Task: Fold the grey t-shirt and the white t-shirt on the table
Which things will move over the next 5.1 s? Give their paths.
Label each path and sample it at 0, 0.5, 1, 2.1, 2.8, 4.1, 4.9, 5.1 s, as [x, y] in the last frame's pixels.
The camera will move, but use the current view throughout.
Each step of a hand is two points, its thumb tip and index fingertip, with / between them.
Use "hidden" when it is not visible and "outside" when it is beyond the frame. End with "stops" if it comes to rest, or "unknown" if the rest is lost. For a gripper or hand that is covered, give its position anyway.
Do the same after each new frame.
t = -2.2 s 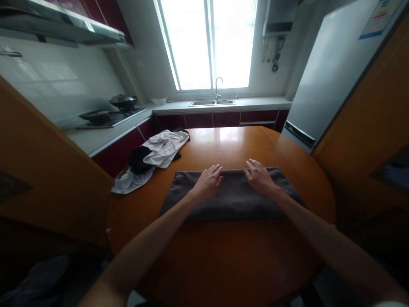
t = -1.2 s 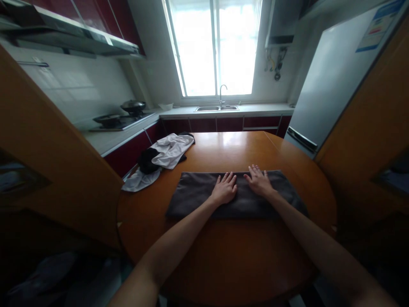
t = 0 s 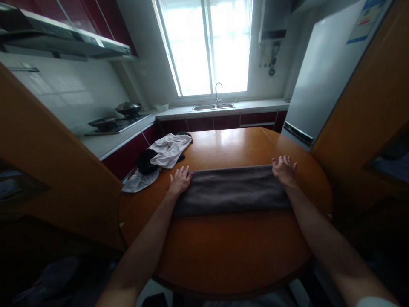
left hand: [192, 172]/[189, 167] [228, 196]/[231, 183] [235, 202]/[232, 185] unknown
right hand: [272, 159]/[278, 157] [230, 195]/[230, 182] [239, 186]/[239, 177] unknown

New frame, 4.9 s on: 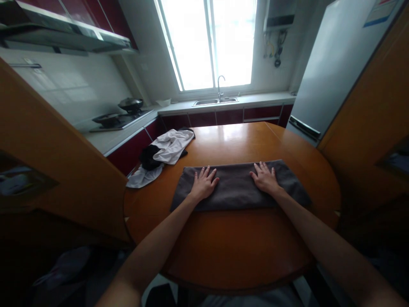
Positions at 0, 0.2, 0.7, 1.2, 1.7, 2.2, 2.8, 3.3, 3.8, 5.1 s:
grey t-shirt: [238, 186] [238, 186] [238, 186] [238, 186] [238, 186] [238, 186] [238, 186] [237, 185] [219, 185] [206, 186]
left hand: [218, 178]/[216, 170] [217, 176]/[215, 168] [215, 176]/[212, 169] [211, 175]/[209, 167] [228, 184]/[227, 172] [233, 191]/[233, 180] unknown

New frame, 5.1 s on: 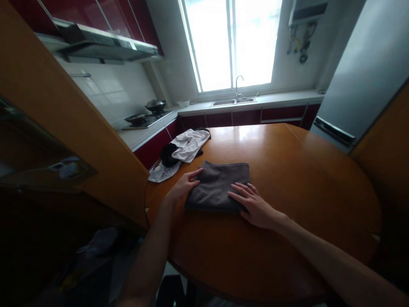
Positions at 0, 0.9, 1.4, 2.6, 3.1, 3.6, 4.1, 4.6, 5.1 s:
grey t-shirt: [219, 187] [217, 188] [218, 188] [220, 189] [220, 189] [219, 188] [218, 187] [220, 186] [273, 171]
left hand: [204, 182]/[204, 168] [197, 184]/[199, 170] [196, 181]/[199, 168] [214, 176]/[213, 168] [207, 170]/[207, 163] [201, 169]/[200, 169] [200, 179]/[196, 183] [204, 180]/[200, 182] [257, 166]/[248, 169]
right hand: [245, 211]/[229, 194] [249, 210]/[229, 197] [247, 215]/[230, 199] [240, 169]/[241, 161] [242, 195]/[234, 183] [247, 184]/[244, 179] [244, 186]/[249, 196] [250, 187]/[252, 191] [303, 171]/[305, 174]

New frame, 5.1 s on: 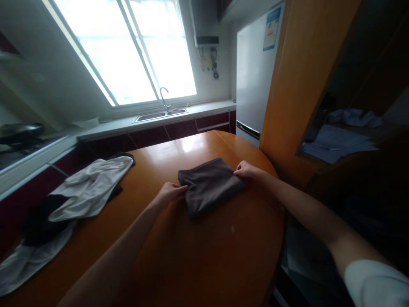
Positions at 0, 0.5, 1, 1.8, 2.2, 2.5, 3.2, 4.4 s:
grey t-shirt: [211, 184] [242, 157] [248, 152] stops
left hand: [193, 187]/[186, 192] [231, 156]/[226, 157] [228, 148]/[225, 147] [204, 151]/[202, 147] [164, 188]/[168, 179] [160, 202]/[161, 194] [163, 202]/[164, 195] [93, 214]/[77, 206]
right hand: [235, 174]/[237, 176] [259, 147]/[261, 147] [229, 164]/[234, 156] [230, 167]/[226, 161] [207, 187]/[202, 185] [186, 185]/[186, 181] stops

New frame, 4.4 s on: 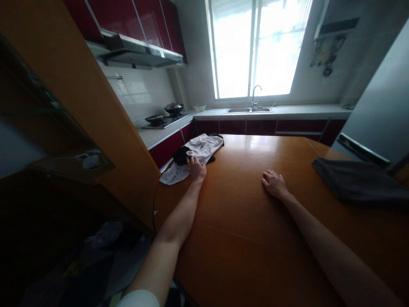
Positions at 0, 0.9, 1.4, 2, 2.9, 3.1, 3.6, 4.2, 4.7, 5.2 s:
white t-shirt: [204, 148] [209, 148] [209, 148] [208, 148] [243, 172] [245, 173] [245, 184] [242, 183] [263, 175] [265, 175]
left hand: [201, 164]/[196, 155] [217, 168]/[216, 160] [223, 170]/[221, 165] [222, 166]/[218, 156] [234, 171]/[232, 167] [236, 176]/[231, 170] [246, 174]/[246, 175] [229, 170]/[229, 166] [232, 172]/[231, 168] [233, 172]/[233, 166]
right hand: [263, 179]/[263, 174] [262, 179]/[262, 174] [262, 179]/[263, 174] [262, 179]/[262, 175] [250, 188]/[254, 189] [256, 190]/[257, 190] [283, 171]/[284, 170] [256, 191]/[255, 185] [293, 174]/[293, 170] [286, 164]/[281, 162]

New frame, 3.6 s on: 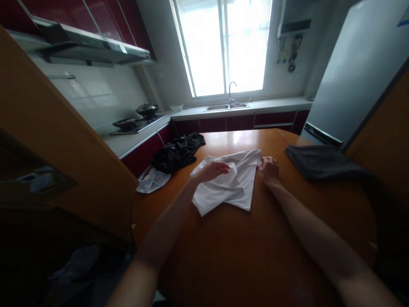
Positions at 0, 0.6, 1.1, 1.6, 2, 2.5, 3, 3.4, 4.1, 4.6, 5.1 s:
white t-shirt: [228, 180] [225, 180] [244, 169] [245, 169] [245, 177] [243, 169] [244, 166] [242, 166] [245, 192] [252, 218] [251, 215]
left hand: [227, 171]/[227, 172] [211, 169]/[211, 165] [214, 171]/[213, 167] [215, 171]/[215, 165] [215, 173]/[216, 165] [205, 164]/[205, 163] [202, 167]/[202, 160] [207, 167]/[208, 164] [178, 210]/[182, 209] [187, 229]/[190, 227] [216, 223]/[222, 220]
right hand: [260, 162]/[261, 161] [238, 185]/[237, 180] [270, 164]/[270, 160] [261, 156]/[256, 155] [249, 187]/[244, 184] [274, 171]/[272, 169] [280, 176]/[283, 178] [276, 172]/[272, 170] [330, 215]/[328, 225] [324, 248]/[318, 248] [282, 229]/[282, 233]

